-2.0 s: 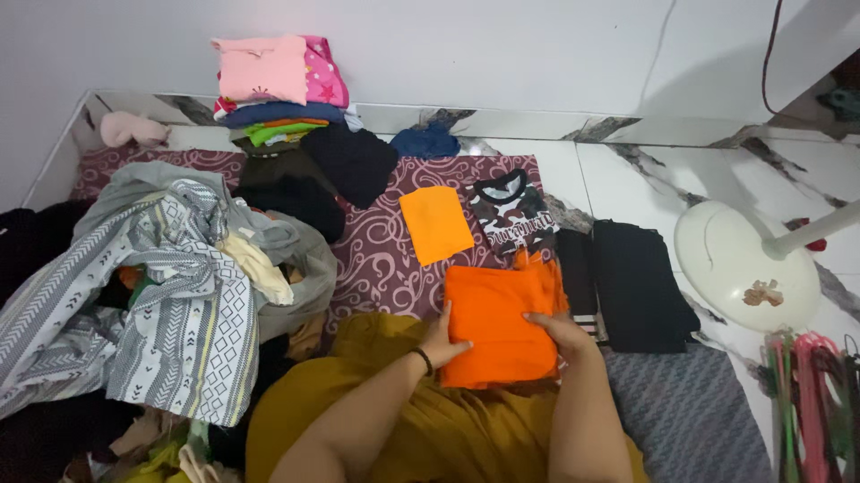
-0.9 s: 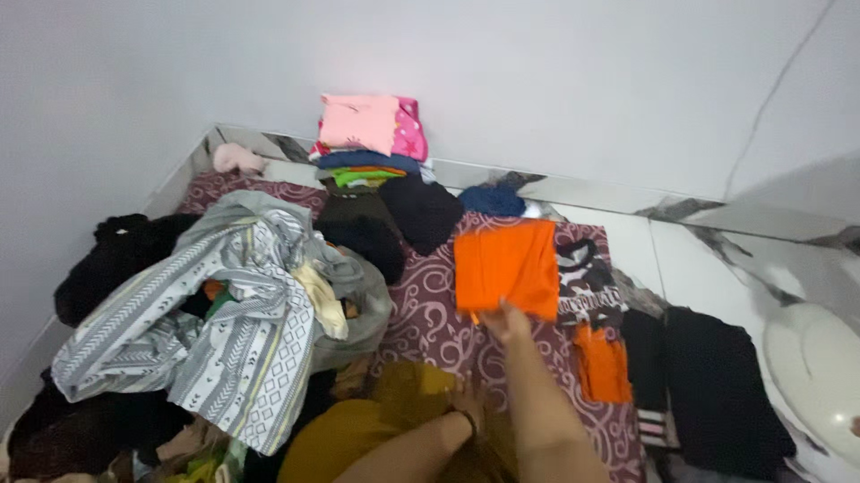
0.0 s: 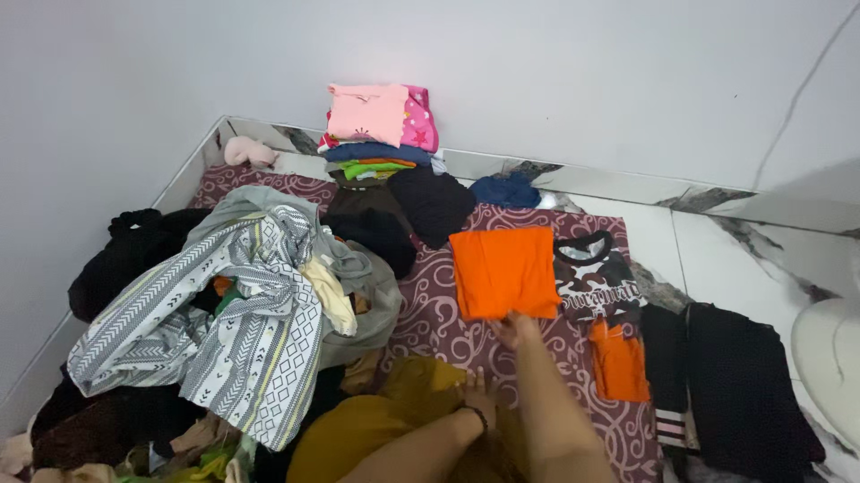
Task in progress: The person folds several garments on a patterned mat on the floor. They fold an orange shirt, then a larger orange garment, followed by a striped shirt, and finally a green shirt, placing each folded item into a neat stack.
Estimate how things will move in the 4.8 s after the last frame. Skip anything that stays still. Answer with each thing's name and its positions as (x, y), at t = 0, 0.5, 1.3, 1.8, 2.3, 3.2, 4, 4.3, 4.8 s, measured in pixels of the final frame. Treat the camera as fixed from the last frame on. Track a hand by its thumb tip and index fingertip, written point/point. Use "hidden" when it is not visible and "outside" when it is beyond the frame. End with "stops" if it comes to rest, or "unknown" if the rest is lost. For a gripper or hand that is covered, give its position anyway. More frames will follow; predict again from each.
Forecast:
large folded orange garment: (505, 274) (532, 297) stops
gray and white patterned pants: (235, 311) (235, 311) (235, 311) (233, 310) (396, 360) (492, 366) (492, 389) (514, 406) (532, 389)
left hand: (499, 432)/(495, 373) (499, 435)/(495, 374) (510, 401)/(511, 378) (294, 318)/(247, 294) (529, 454)/(519, 431) (499, 398)/(483, 377) (478, 364)/(501, 354) (491, 369)/(511, 358) (477, 374)/(454, 348)
right hand: (505, 293)/(496, 292) (526, 353)/(526, 354) (537, 440)/(543, 408) (530, 437)/(540, 420) (541, 414)/(544, 402) (640, 384)/(649, 381) (547, 481)/(529, 452) (569, 416)/(558, 388) (595, 392)/(596, 378)

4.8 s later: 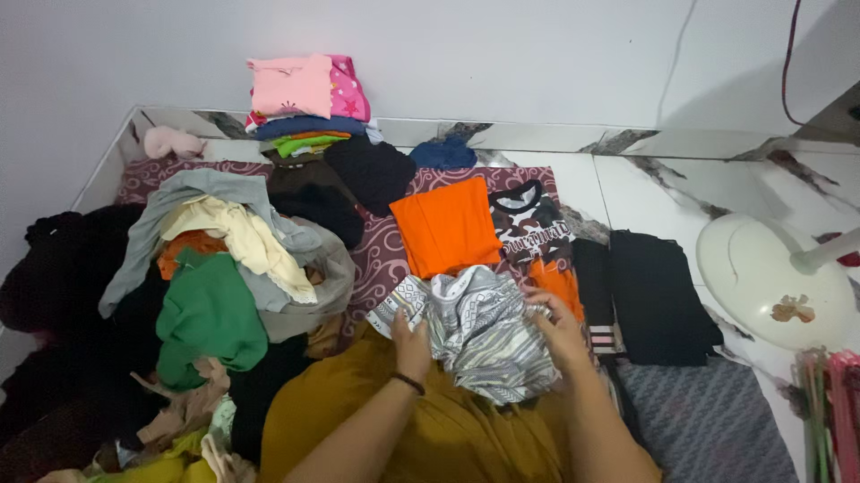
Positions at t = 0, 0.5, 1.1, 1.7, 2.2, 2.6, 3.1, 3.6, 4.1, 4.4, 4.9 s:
gray and white patterned pants: (477, 329) (469, 344) (471, 343) (502, 306) (488, 281) (559, 203) (574, 177) (528, 136) (618, 173) (646, 150) (660, 150)
left hand: (427, 322)/(404, 304) (457, 363)/(462, 346) (469, 368)/(468, 351) (451, 244)/(479, 214) (461, 179)/(459, 138) (472, 279)/(457, 257) (445, 176)/(457, 168) (340, 97)/(341, 105) (476, 309)/(471, 286) (472, 307)/(458, 274) (472, 283)/(448, 260)
right hand: (527, 318)/(526, 306) (495, 367)/(491, 355) (519, 342)/(526, 335) (538, 286)/(539, 250) (538, 242)/(553, 231) (615, 115)/(676, 58) (703, 79)/(714, 18) (765, 54)/(790, 7) (808, 29)/outside (817, 34)/outside (801, 26)/outside

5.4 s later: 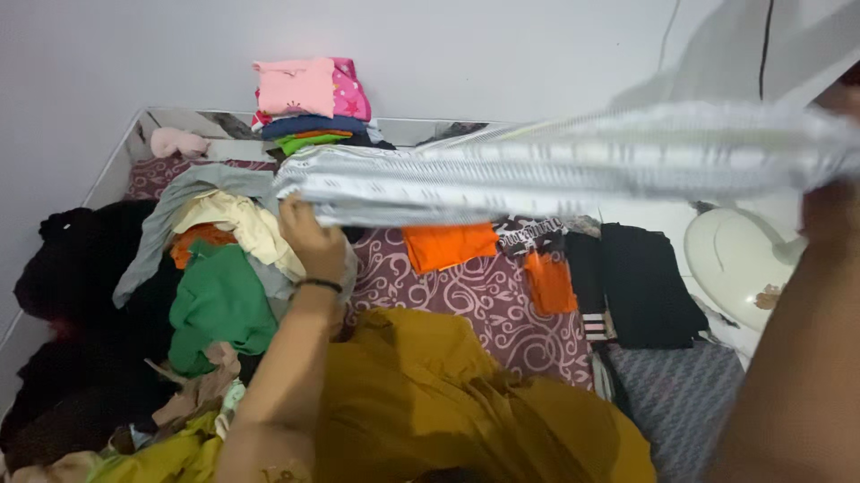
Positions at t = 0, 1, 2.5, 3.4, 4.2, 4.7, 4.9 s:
gray and white patterned pants: (544, 168) (487, 285) (523, 291) (529, 301) stops
left hand: (330, 222)/(313, 197) (394, 291)/(386, 287) (379, 249)/(378, 251) (410, 296)/(401, 281) (368, 292)/(364, 284) (379, 288)/(371, 285) (373, 273)/(370, 271)
right hand: (738, 74)/(776, 55) (614, 329)/(636, 326) (554, 324)/(554, 318) (535, 350)/(532, 344) (531, 355)/(530, 350) (537, 362)/(530, 350) (531, 355)/(532, 352)

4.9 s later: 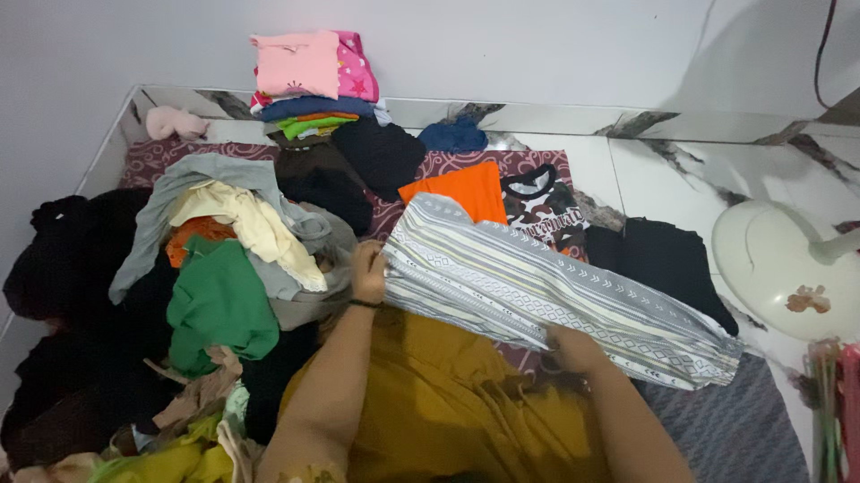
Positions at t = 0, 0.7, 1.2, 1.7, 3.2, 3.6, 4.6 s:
gray and white patterned pants: (544, 290) (555, 301) (536, 305) (539, 236) (542, 308) (455, 293) (456, 280)
left hand: (385, 257)/(382, 254) (394, 273)/(380, 270) (355, 228)/(357, 219) (322, 160)/(326, 152) (492, 337)/(494, 329) (366, 254)/(399, 240) (395, 259)/(382, 251)
right hand: (550, 347)/(551, 344) (555, 360)/(547, 330) (619, 351)/(611, 322) (755, 286)/(765, 275) (699, 300)/(748, 299) (494, 301)/(491, 278) (495, 335)/(494, 315)

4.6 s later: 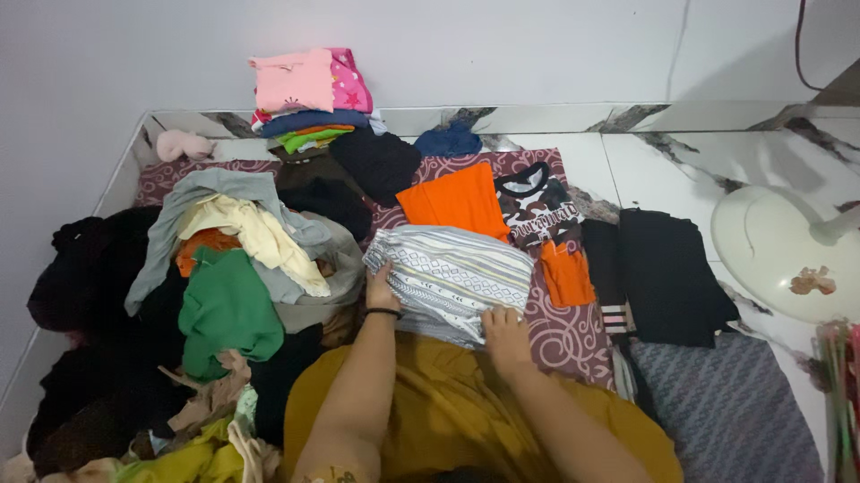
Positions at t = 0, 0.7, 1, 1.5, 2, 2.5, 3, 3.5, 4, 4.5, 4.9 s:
gray and white patterned pants: (450, 282) (450, 295) (465, 307) (471, 303) (539, 228) (490, 310) (484, 312) (482, 310) (483, 313) stops
left hand: (390, 264)/(378, 258) (473, 314)/(469, 286) (464, 289)/(439, 225) (459, 268)/(455, 251) (459, 212)/(467, 208) (449, 306)/(461, 293) (449, 382)/(462, 315) (444, 370)/(459, 317) (437, 354)/(463, 315) (437, 365)/(464, 316) (456, 377)/(467, 316)
right hand: (491, 332)/(489, 313) (506, 312)/(513, 301) (507, 323)/(495, 308) (522, 315)/(518, 300) (564, 293)/(560, 266) (477, 356)/(475, 348) (477, 317)/(477, 291) (463, 313)/(454, 292) (486, 278)/(492, 254) (512, 303)/(514, 275) (515, 370)/(509, 338)

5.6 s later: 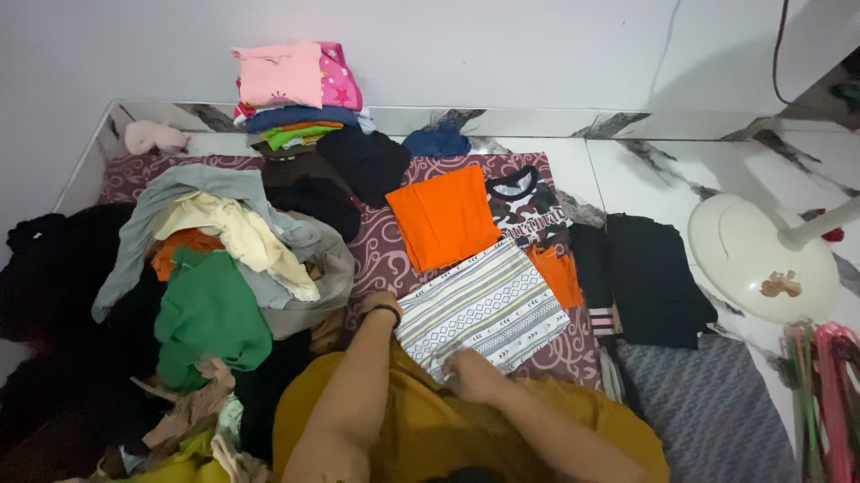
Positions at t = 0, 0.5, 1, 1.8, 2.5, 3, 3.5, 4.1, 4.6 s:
gray and white patterned pants: (480, 313) (488, 336) (510, 322) (506, 314) (494, 297) (494, 287) (492, 287) (498, 300) (498, 310)
left hand: (397, 296)/(392, 286) (449, 333)/(450, 328) (454, 316)/(448, 310) (453, 312)/(440, 308) (449, 311)/(433, 303) (446, 296)/(445, 294) (438, 293)/(440, 290) (451, 311)/(446, 311) (448, 326)/(433, 326)
right hand: (455, 382)/(449, 383) (504, 395)/(506, 391) (572, 298)/(562, 302) (537, 327)/(548, 324) (538, 298)/(546, 293) (538, 302)/(538, 302) (543, 303)/(538, 301) (540, 318)/(538, 322) (549, 327)/(557, 327)

